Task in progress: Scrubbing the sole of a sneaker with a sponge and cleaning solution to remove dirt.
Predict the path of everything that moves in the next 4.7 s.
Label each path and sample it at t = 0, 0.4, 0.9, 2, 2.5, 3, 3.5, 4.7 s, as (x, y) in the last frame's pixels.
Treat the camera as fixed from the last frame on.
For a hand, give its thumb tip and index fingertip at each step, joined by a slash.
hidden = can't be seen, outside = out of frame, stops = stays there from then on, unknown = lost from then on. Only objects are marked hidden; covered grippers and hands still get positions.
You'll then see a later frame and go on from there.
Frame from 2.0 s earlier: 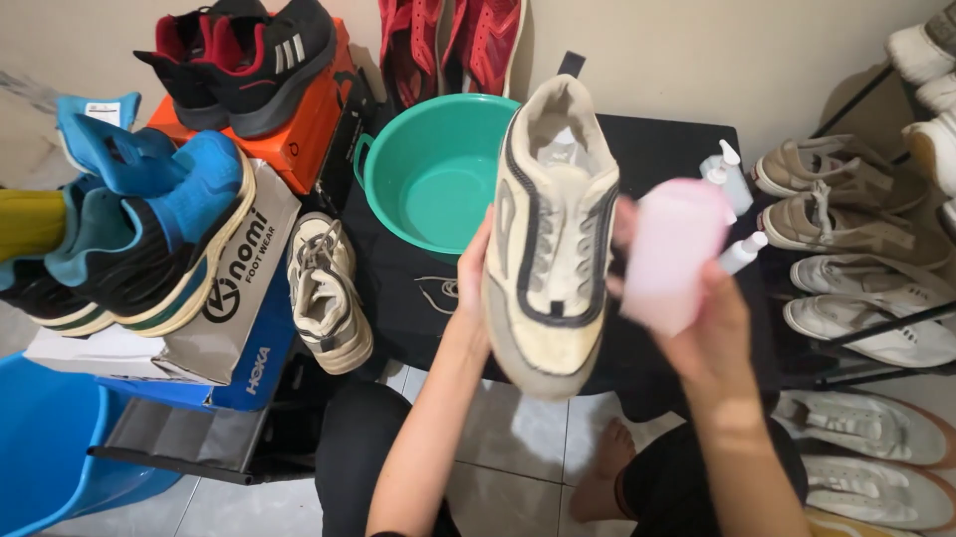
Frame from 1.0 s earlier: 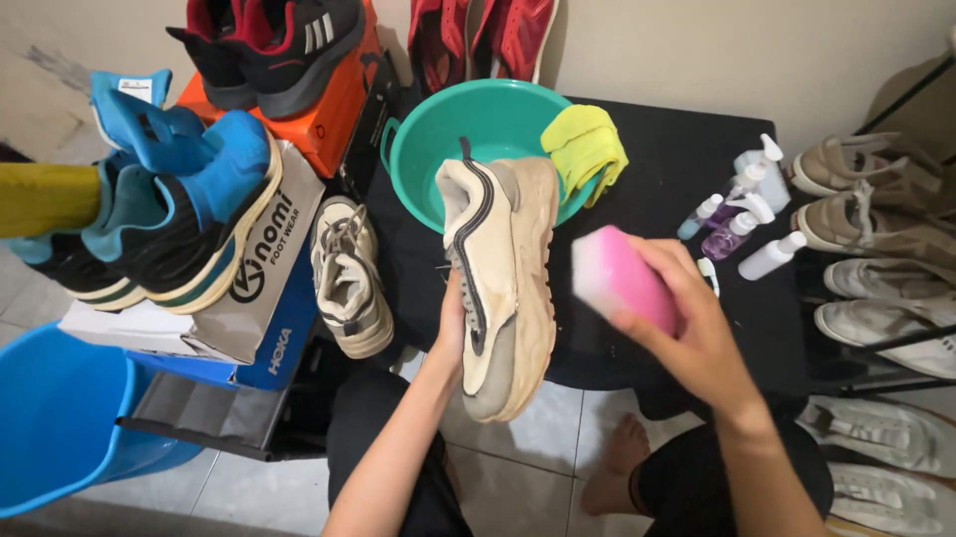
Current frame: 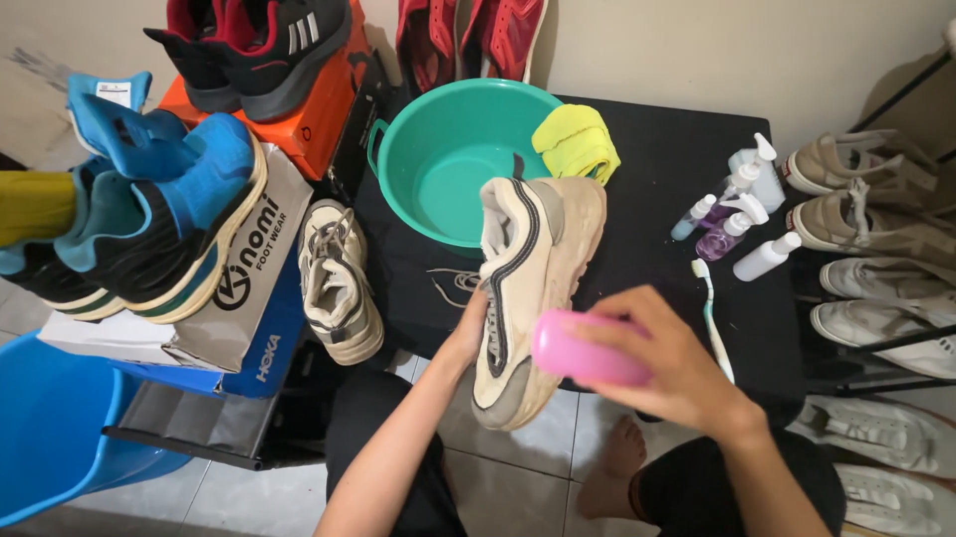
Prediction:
pink scrub brush: (592, 349) (594, 344) (603, 362) (591, 348) (620, 378) (598, 438) stops
left hand: (511, 270)/(521, 254) (513, 277)/(525, 261) (475, 309)/(488, 295) (473, 328)/(489, 313) (508, 287)/(526, 274) (508, 287)/(525, 277) (507, 285)/(527, 275) (510, 284)/(534, 276)
right hand: (587, 383)/(578, 334) (591, 382)/(584, 333) (601, 410)/(589, 339) (588, 385)/(566, 329) (624, 420)/(586, 343) (614, 484)/(557, 340) (608, 478)/(556, 337) (609, 478)/(547, 366)

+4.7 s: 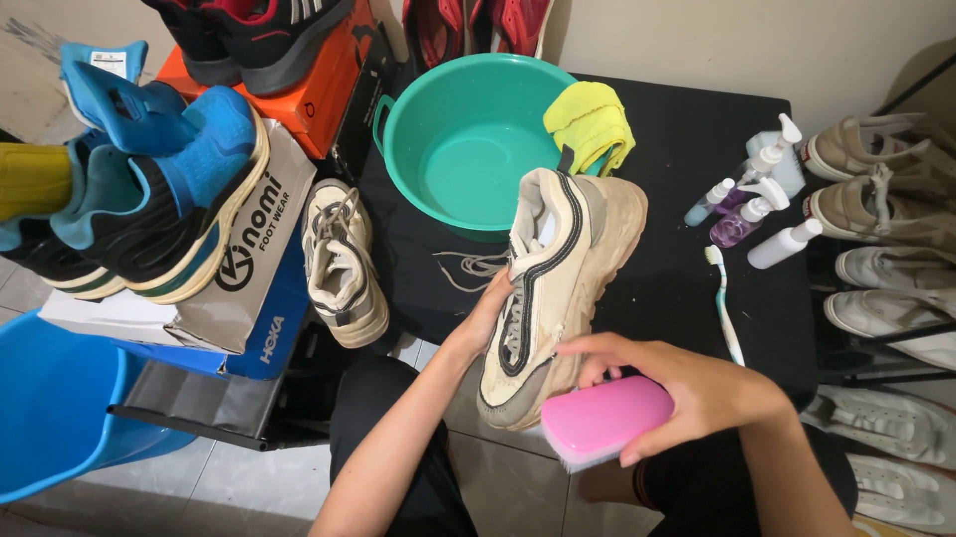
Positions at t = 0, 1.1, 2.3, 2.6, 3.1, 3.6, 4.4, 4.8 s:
cream sneaker with black trim: (557, 292) (562, 289) (558, 291) (555, 289) (548, 282) (539, 269) (522, 265) (505, 254)
pink scrub brush: (606, 421) (603, 335) (627, 288) (629, 335) (625, 309) (628, 283) (637, 293) (604, 326)
left hand: (519, 269)/(543, 261) (524, 272)/(544, 253) (530, 267)/(537, 232) (524, 263)/(537, 235) (521, 257)/(526, 220) (510, 257)/(523, 232) (494, 250)/(505, 225) (480, 252)/(492, 226)
right hand: (620, 468)/(558, 353) (601, 371)/(606, 300) (616, 330)/(646, 260) (639, 375)/(628, 312) (624, 352)/(631, 281) (613, 323)/(631, 256) (631, 338)/(644, 261) (603, 367)/(605, 297)

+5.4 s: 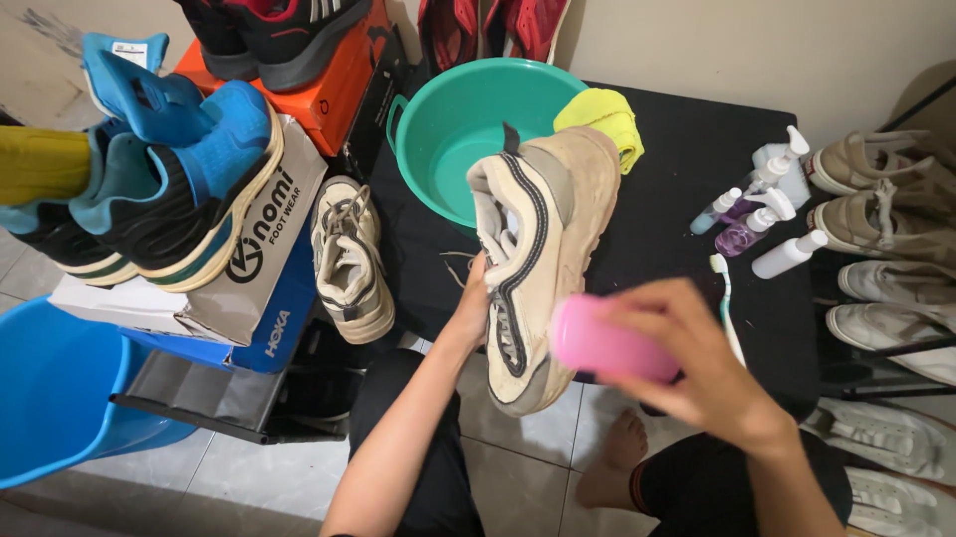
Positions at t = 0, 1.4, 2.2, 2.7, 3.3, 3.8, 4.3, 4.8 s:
cream sneaker with black trim: (541, 265) (558, 256) (557, 259) (581, 303) (600, 298) (600, 299) (598, 300) (588, 295)
pink scrub brush: (612, 340) (603, 345) (680, 276) (718, 305) (672, 379) (677, 392) (678, 379) (681, 298)
left hand: (511, 261)/(518, 234) (561, 270)/(517, 229) (558, 270)/(514, 231) (574, 277)/(562, 258) (602, 310)/(563, 263) (602, 309)/(567, 263) (599, 306)/(564, 263) (590, 292)/(546, 256)
right hand: (609, 385)/(607, 314) (601, 379)/(584, 333) (654, 307)/(720, 253) (747, 322)/(668, 246) (658, 431)/(621, 333) (667, 446)/(630, 341) (669, 428)/(628, 313) (633, 310)/(681, 268)

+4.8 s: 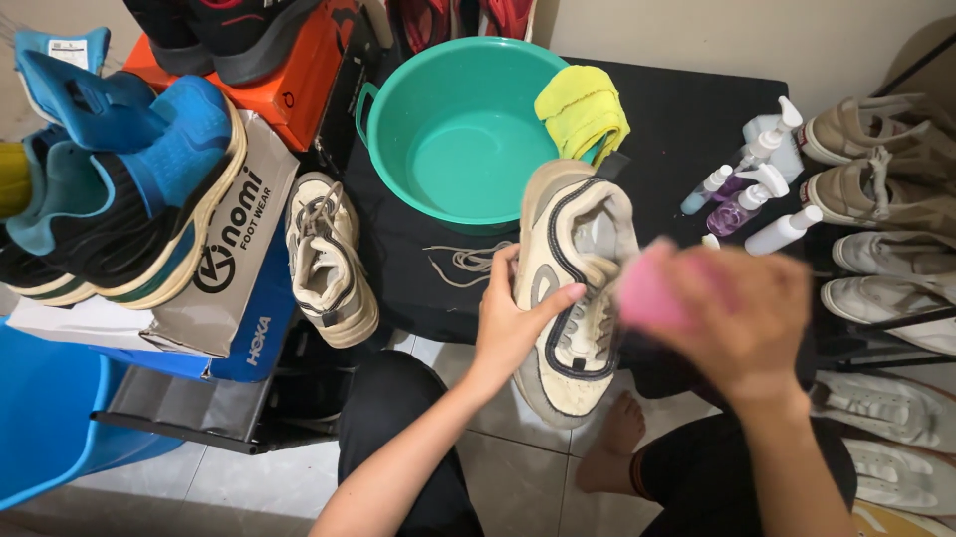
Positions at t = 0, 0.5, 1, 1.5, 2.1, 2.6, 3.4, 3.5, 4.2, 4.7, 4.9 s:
cream sneaker with black trim: (575, 291) (572, 291) (567, 294) (566, 307) (576, 308) (574, 309) (566, 299) (565, 296) (571, 314) (584, 307) (585, 308)
pink scrub brush: (672, 291) (714, 272) (659, 305) (695, 253) (688, 307) (655, 312) (636, 338) (633, 358) (632, 348) (654, 327) (673, 284)
left hand: (576, 289)/(531, 251) (570, 295)/(526, 253) (570, 296)/(529, 255) (555, 281)/(549, 253) (554, 274)/(567, 262) (558, 270)/(571, 260) (552, 268)/(567, 258) (550, 267)/(565, 258) (561, 278)/(579, 265) (582, 276)/(602, 265) (586, 278)/(605, 267)
right hand: (623, 304)/(671, 260) (659, 275)/(721, 232) (623, 323)/(644, 275) (651, 271)/(714, 208) (639, 337)/(699, 273) (623, 331)/(655, 292) (631, 368)/(615, 321) (631, 398)/(604, 336) (621, 385)/(609, 317) (635, 369)/(626, 297) (646, 316)/(671, 249)

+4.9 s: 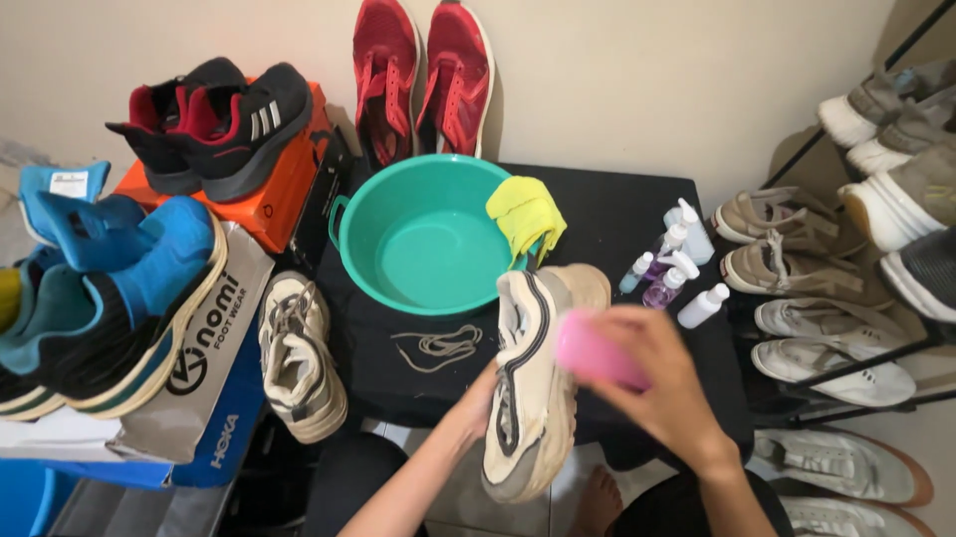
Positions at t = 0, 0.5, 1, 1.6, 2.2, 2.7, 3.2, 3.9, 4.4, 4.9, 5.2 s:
cream sneaker with black trim: (538, 379) (536, 367) (532, 355) (539, 371) (540, 376) (537, 371) (529, 357) (525, 329) (527, 323) (493, 324) (472, 331)
pink scrub brush: (602, 354) (596, 372) (596, 370) (603, 376) (617, 338) (593, 426) (592, 383) (608, 376) (609, 340) (556, 349) (535, 353)
left hand: (535, 351)/(553, 339) (540, 350)/(559, 339) (529, 338)/(548, 331) (511, 361)/(537, 343) (516, 364)/(536, 351) (521, 363)/(529, 342) (505, 362)/(518, 338) (522, 375)/(484, 300) (528, 367)/(485, 293) (506, 363)/(456, 284) (485, 347)/(451, 300)
right hand: (585, 383)/(595, 324) (584, 407)/(571, 343) (581, 411)/(582, 342) (595, 416)/(588, 346) (602, 374)/(618, 308) (595, 469)/(566, 397) (583, 422)/(577, 354) (611, 422)/(600, 342) (625, 341)/(604, 298) (572, 344)/(558, 300) (514, 378)/(554, 322)

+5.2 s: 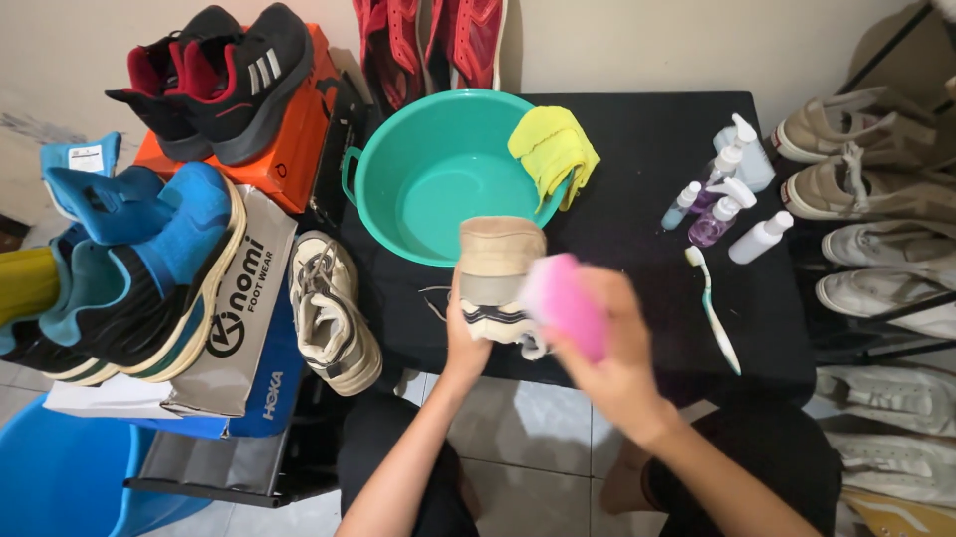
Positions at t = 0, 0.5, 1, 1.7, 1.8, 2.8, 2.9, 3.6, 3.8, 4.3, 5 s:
cream sneaker with black trim: (500, 283) (508, 286) (514, 293) (513, 277) (517, 276) (527, 275) (523, 274) (520, 268) (520, 267) (536, 280) (545, 289)
pink scrub brush: (566, 306) (579, 288) (587, 302) (595, 305) (616, 277) (616, 288) (624, 291) (630, 304) (596, 333) (647, 301) (629, 290)
left hand: (515, 299)/(476, 253) (512, 300)/(476, 256) (520, 303)/(478, 252) (543, 323)/(459, 249) (539, 323)/(460, 251) (547, 320)/(464, 255) (546, 316)/(461, 256) (548, 316)/(455, 259) (565, 316)/(456, 262) (568, 328)/(471, 262) (560, 333)/(486, 262)
right hand: (545, 333)/(586, 271) (561, 307)/(580, 258) (569, 327)/(595, 269) (579, 323)/(583, 273) (599, 299)/(609, 255) (602, 306)/(613, 261) (612, 305)/(628, 250) (601, 319)/(620, 273) (571, 341)/(561, 317) (626, 327)/(645, 264) (613, 310)/(624, 256)

